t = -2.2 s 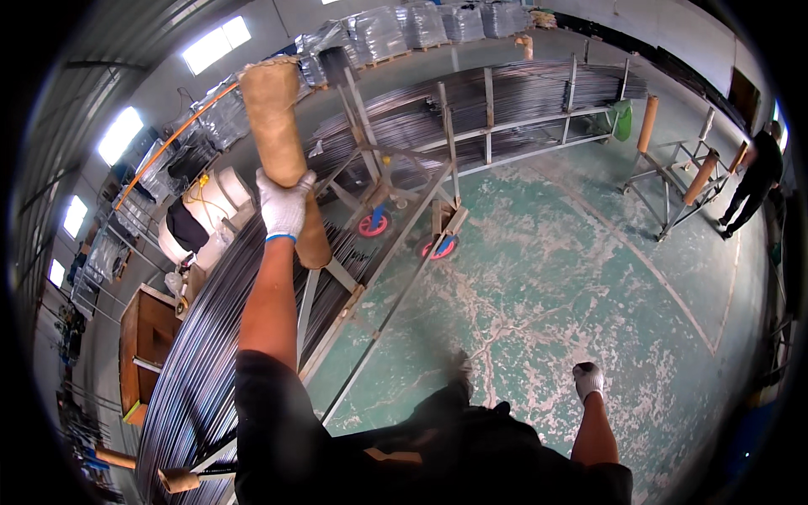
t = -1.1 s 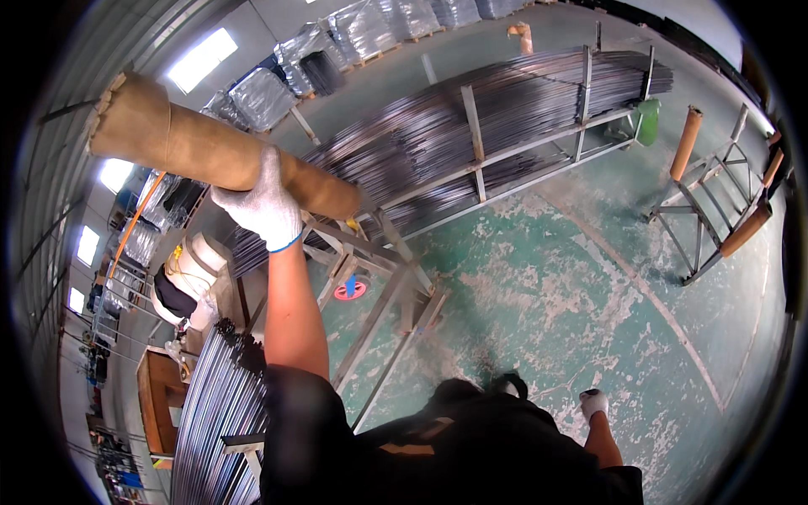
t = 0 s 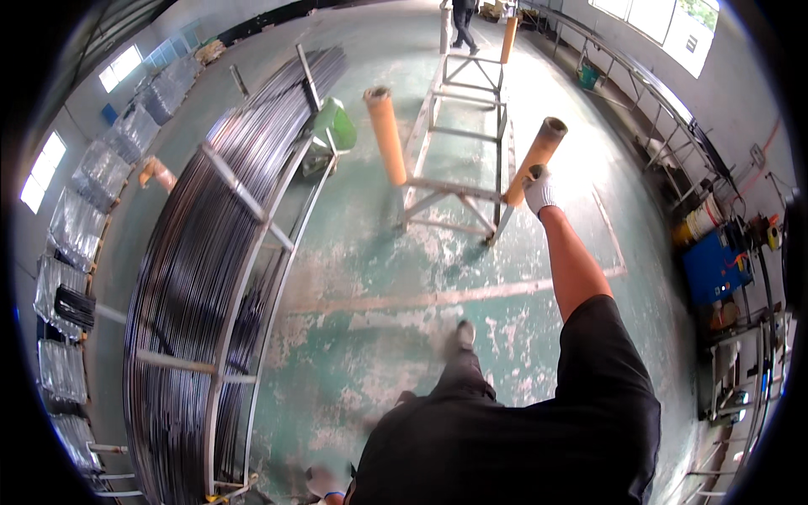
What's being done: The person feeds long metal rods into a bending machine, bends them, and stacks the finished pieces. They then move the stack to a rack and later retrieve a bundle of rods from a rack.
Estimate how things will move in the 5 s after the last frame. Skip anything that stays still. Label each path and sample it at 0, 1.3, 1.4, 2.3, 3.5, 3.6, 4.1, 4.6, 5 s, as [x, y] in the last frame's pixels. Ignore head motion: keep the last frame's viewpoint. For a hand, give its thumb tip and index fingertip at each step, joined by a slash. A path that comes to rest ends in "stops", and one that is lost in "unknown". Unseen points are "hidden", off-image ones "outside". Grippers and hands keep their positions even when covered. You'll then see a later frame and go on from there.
empty metal cart with cardboard-covered posts: [463, 145] [472, 117] [474, 118] [472, 118] [481, 166] [488, 170] [517, 207] [547, 274] [570, 352]
left hand: [303, 464]/[315, 463] [379, 115]/[375, 111] [380, 115]/[377, 111] [400, 124]/[395, 120] [437, 232]/[425, 220] [440, 245]/[428, 233] [494, 316]/[485, 302] [562, 432]/[560, 428] outside
right hand: [525, 178]/[532, 170] [540, 138]/[550, 138] [542, 139]/[552, 139] [562, 139]/[569, 136] [603, 208]/[611, 204] [605, 218]/[613, 214] [645, 264]/[651, 257] [684, 342]/[688, 337] [693, 414]/[698, 411]

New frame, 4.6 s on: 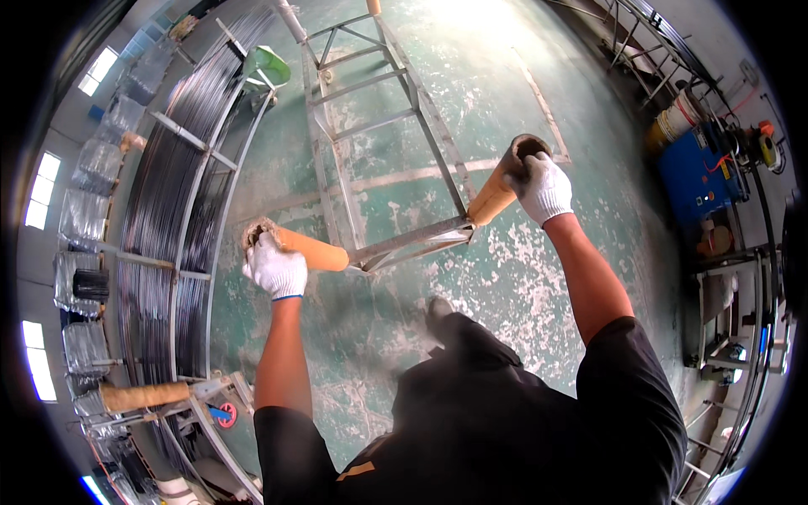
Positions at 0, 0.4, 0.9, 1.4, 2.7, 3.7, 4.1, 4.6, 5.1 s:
empty metal cart with cardboard-covered posts: [379, 136] [415, 305] [499, 481] outside outside outside outside outside outside
left hand: [284, 246]/[274, 237] [336, 382]/[324, 375] [376, 497]/[367, 496] outside outside outside outside outside outside
right hand: [511, 176]/[527, 172] [561, 303]/[578, 302] [580, 442]/[591, 437] outside outside outside outside outside outside

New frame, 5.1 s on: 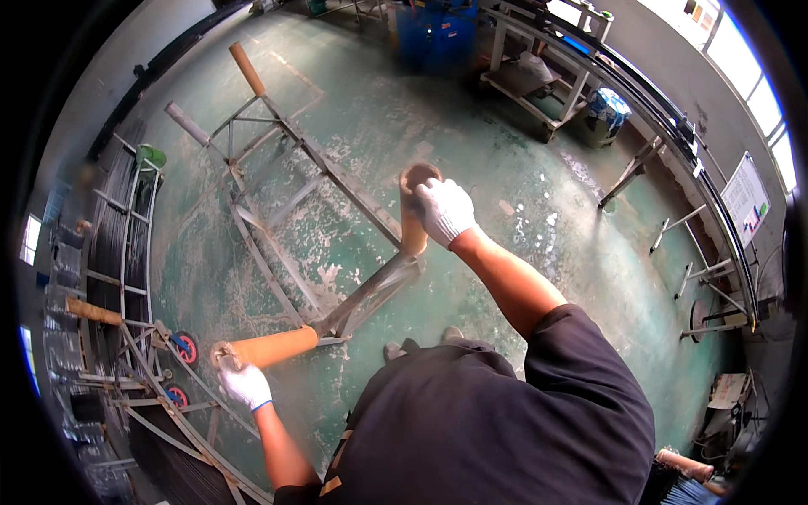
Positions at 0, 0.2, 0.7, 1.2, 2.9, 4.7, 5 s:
empty metal cart with cardboard-covered posts: [300, 208] [301, 213] [318, 230] [317, 240] [332, 244] stops
left hand: [237, 367]/[230, 358] [249, 369]/[239, 362] [277, 390]/[258, 381] [299, 412]/[284, 404] [479, 384]/[486, 376] outside outside
right hand: [417, 206]/[423, 199] [432, 224]/[440, 217] [463, 254]/[470, 247] [484, 273]/[494, 265] [543, 355]/[558, 337] outside outside

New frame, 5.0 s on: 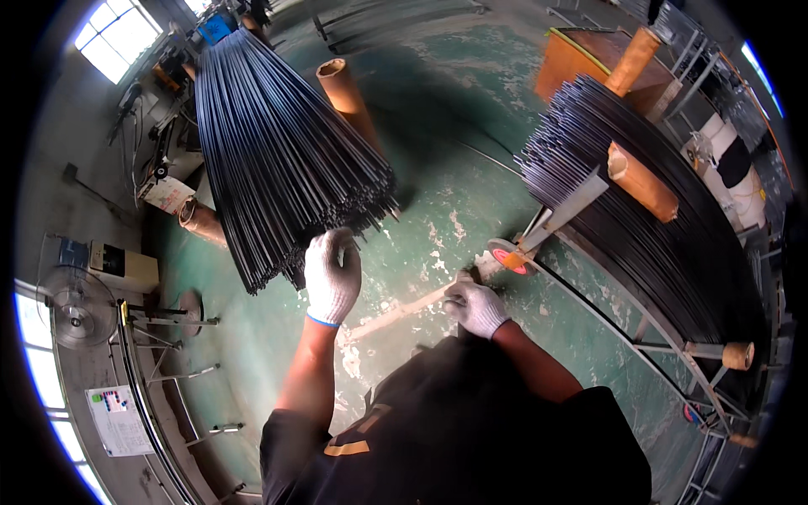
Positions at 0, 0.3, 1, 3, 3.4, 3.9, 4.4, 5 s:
left hand: [346, 246]/[348, 235] [329, 220]/[325, 207] [388, 374]/[389, 375] [178, 289]/[182, 291] [172, 264]/[176, 267] [158, 249]/[162, 250] [136, 260]/[140, 261] [125, 287]/[127, 288]
right hand: [450, 304]/[452, 294] [440, 221]/[441, 216] [306, 177]/[298, 153] [145, 133]/[148, 123] [151, 154]/[157, 148] [128, 205]/[128, 205] [106, 213]/[106, 210] [61, 247]/[59, 241]

